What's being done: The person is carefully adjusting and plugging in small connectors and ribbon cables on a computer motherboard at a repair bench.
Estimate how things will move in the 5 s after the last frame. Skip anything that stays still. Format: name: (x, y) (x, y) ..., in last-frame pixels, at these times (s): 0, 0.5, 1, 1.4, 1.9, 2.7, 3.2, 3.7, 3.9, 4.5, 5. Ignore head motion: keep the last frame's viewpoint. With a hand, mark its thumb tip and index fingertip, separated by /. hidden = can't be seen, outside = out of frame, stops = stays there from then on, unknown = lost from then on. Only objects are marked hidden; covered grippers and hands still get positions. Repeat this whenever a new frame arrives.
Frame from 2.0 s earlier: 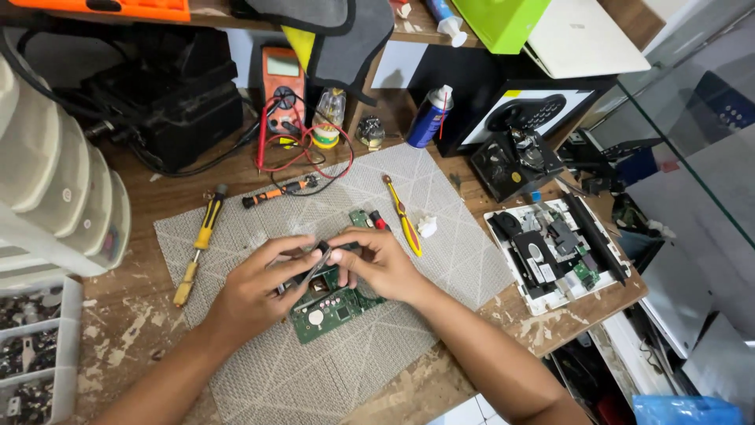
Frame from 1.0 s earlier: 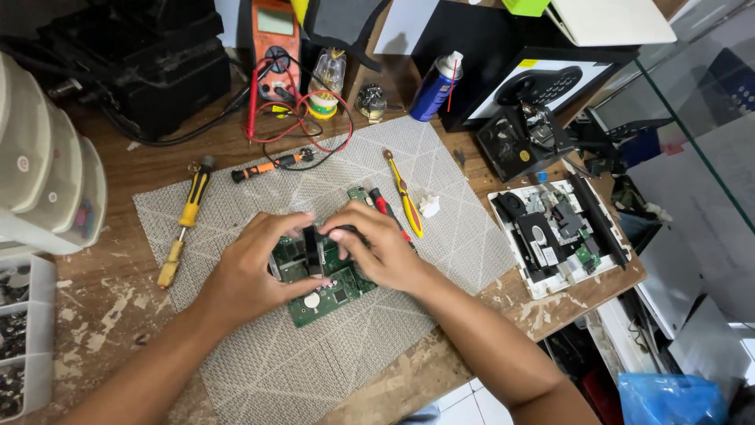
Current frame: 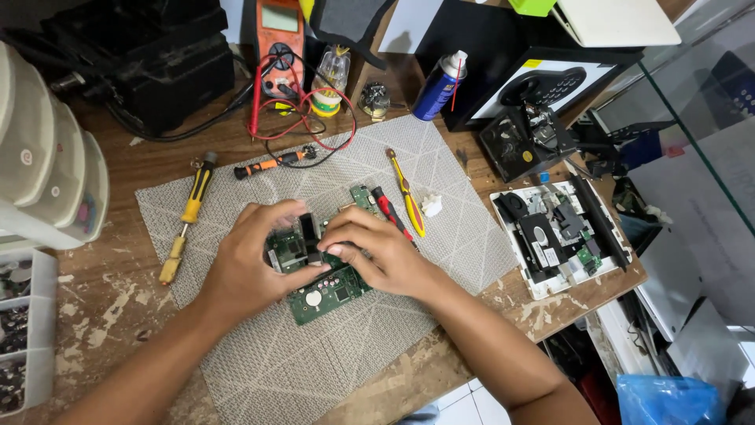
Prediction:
small black rectangular part with silver edge: (310, 237) (300, 228) (320, 254) (316, 248) (306, 216) (310, 221) (311, 219) (314, 211) (310, 232) (312, 239) (317, 251)
thin black pry tool: (352, 247) (359, 239) (356, 226) (353, 230) (368, 210) (366, 203) (361, 211) (368, 209) (362, 222) (349, 228) (352, 232)
left hand: (314, 270)/(298, 206) (313, 261)/(288, 195) (328, 289)/(321, 220) (324, 281)/(319, 219) (311, 258)/(308, 208) (271, 249)/(306, 196) (301, 247)/(329, 197) (316, 253)/(330, 176) (316, 269)/(315, 199) (316, 276)/(305, 209) (321, 286)/(318, 221)
right hand: (330, 243)/(315, 245) (343, 242)/(331, 248) (337, 224)/(327, 223) (336, 231)/(327, 233) (353, 209)/(348, 212) (350, 204)/(345, 204) (345, 215)/(340, 214) (352, 211)/(344, 215) (349, 221)/(336, 229) (337, 230)/(325, 230) (332, 239)/(327, 236)

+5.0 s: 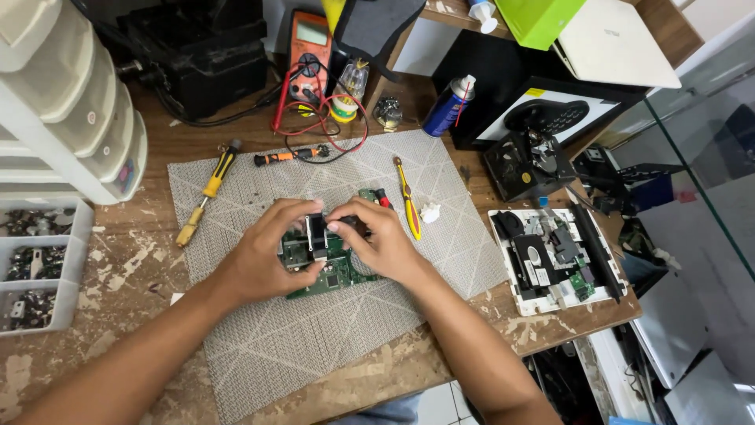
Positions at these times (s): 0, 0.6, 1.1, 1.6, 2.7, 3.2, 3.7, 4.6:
thin black pry tool: (350, 221) (342, 223) (342, 227) (341, 231) (339, 240) (337, 233) stops
left hand: (317, 267)/(321, 206) (315, 270)/(321, 202) (319, 270)/(318, 199) (320, 268)/(314, 194) stops
right hand: (332, 224)/(328, 221) (327, 223)/(320, 220) (327, 230)/(320, 229) (327, 238)/(320, 237) (323, 249)/(316, 247) (322, 242)/(316, 239) stops

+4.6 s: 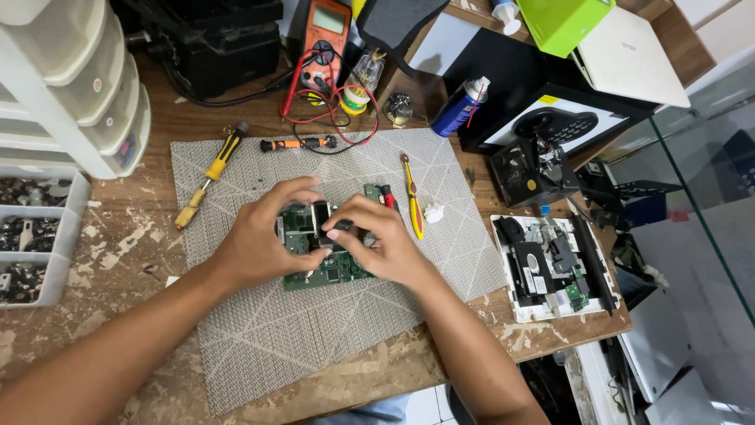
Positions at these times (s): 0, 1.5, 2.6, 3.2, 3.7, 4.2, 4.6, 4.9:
small black rectangular part with silver edge: (321, 221) (325, 221) (325, 227) stops
thin black pry tool: (343, 224) (346, 223) (348, 222) (351, 214) (359, 206) (351, 214) (352, 210) (362, 204)
left hand: (322, 256)/(320, 182) (325, 256)/(318, 174) (323, 262)/(328, 187) (322, 265)/(334, 192) (323, 266)/(330, 190) stops
right hand: (331, 231)/(324, 229) (334, 228)/(325, 225) (332, 226)/(325, 221) (335, 218)/(330, 214) (346, 208)/(339, 206) (338, 220)/(331, 218) (339, 211)/(331, 207) (349, 205)/(339, 202)

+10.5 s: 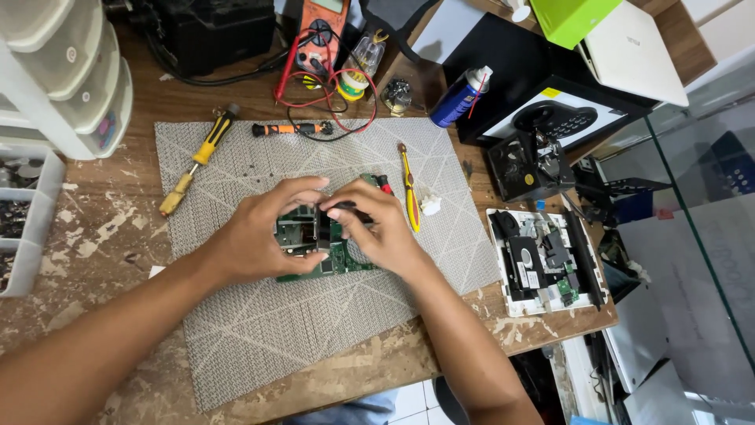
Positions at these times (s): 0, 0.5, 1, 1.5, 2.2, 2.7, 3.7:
thin black pry tool: (346, 205) (346, 211) (348, 204) (345, 204) (368, 192) (348, 202) (343, 203)
left hand: (317, 257)/(328, 181) (318, 253)/(327, 176) (319, 257)/(325, 175) (318, 259)/(329, 180) (315, 249)/(325, 179) (312, 251)/(318, 169) (319, 259)/(318, 165)
right hand: (334, 210)/(324, 209) (332, 220)/(322, 215) (335, 211)/(324, 207) (332, 206)/(325, 197) (360, 194)/(348, 191) (337, 208)/(327, 201) (331, 207)/(325, 195)

